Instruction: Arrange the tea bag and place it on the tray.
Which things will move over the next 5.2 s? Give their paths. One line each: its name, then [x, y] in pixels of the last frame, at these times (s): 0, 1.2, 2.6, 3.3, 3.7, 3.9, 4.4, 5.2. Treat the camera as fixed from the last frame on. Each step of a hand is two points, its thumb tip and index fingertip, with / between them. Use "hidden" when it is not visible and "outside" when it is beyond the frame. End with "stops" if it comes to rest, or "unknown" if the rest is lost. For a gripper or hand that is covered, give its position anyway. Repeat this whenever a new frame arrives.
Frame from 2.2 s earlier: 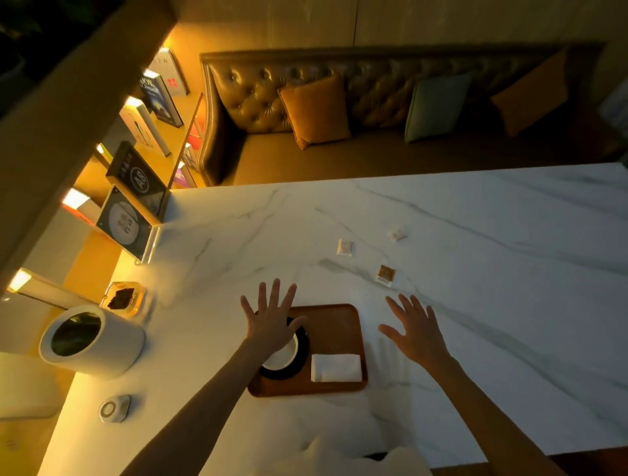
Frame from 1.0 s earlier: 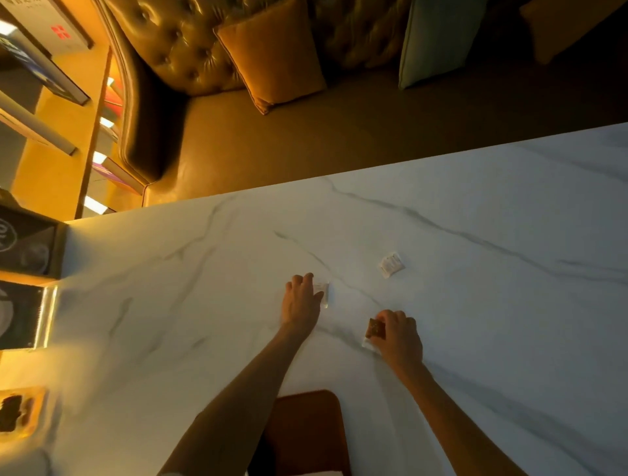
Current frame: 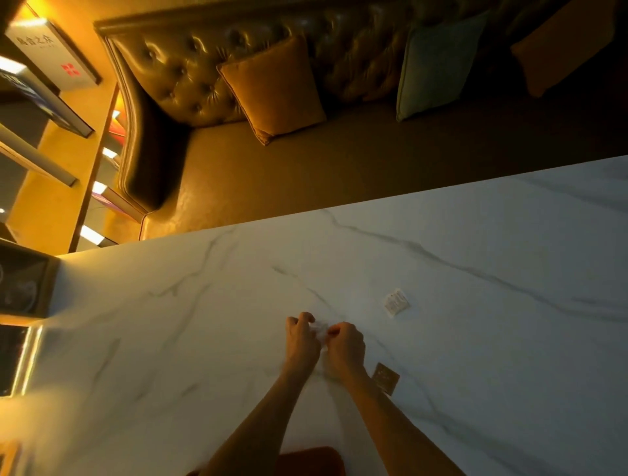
brown tea bag with white strip: [385, 379] [374, 382] [355, 325] [286, 377] [295, 359] [279, 398] [281, 369] [289, 350]
brown tea bag with white strip: [325, 335] [310, 384] [284, 379] [274, 392] [274, 380] hidden hidden hidden
small white packet: [395, 302] [395, 302] [353, 326] hidden hidden hidden hidden hidden
left hand: [318, 334]/[312, 324] [311, 380]/[311, 360] [279, 356]/[285, 356] [270, 355]/[289, 357] [278, 381]/[289, 358] [275, 353]/[306, 377] [285, 385]/[284, 340] [287, 356]/[286, 339]
right hand: [328, 328]/[329, 334] [376, 373]/[377, 359] [354, 319]/[359, 314] [281, 370]/[289, 365] [303, 342]/[300, 344] [284, 367]/[267, 372] [287, 365]/[283, 337] [292, 349]/[294, 342]

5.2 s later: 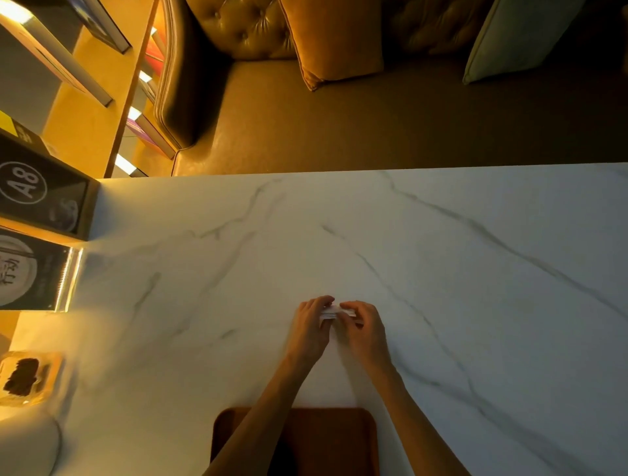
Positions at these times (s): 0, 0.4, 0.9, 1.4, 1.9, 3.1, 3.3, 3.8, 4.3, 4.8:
brown tea bag with white strip: [337, 312] [332, 306] [331, 319] [324, 431] outside outside outside outside outside [339, 460]
left hand: [331, 317]/[332, 300] [331, 311]/[328, 298] [328, 308]/[332, 312] [303, 420]/[314, 404] outside outside outside outside outside [325, 465]/[336, 472]
right hand: [340, 312]/[342, 305] [345, 302]/[342, 299] [348, 309]/[345, 303] [346, 417]/[334, 396] outside outside outside outside outside [358, 462]/[352, 444]

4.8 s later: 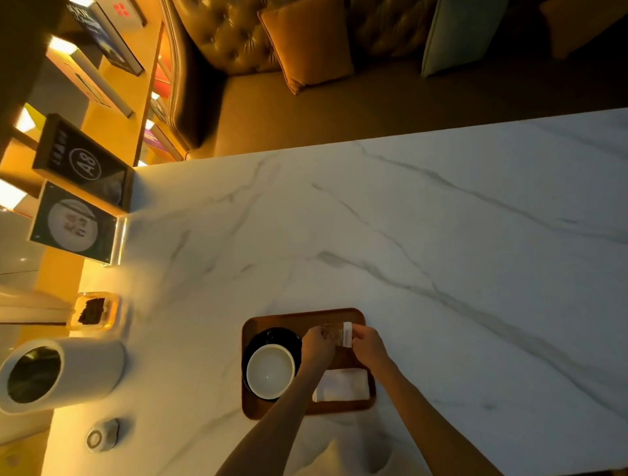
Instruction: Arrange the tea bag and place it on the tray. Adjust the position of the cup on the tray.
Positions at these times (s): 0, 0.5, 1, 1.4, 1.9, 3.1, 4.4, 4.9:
brown tea bag with white strip: [338, 335] [336, 333] [335, 337] [335, 338] [336, 339] [336, 339] [330, 346] [330, 346]
left hand: [327, 336]/[336, 341] [327, 335]/[331, 345] [329, 343]/[335, 348] [328, 344]/[335, 351] [330, 344]/[336, 349] [331, 339]/[331, 338] [255, 386]/[252, 370] [255, 384]/[254, 367]
right hand: [351, 334]/[347, 328] [358, 336]/[355, 324] [355, 345]/[350, 327] [354, 345]/[351, 327] [356, 346]/[353, 326] [353, 346]/[352, 328] [289, 376]/[292, 360] [292, 372]/[296, 357]

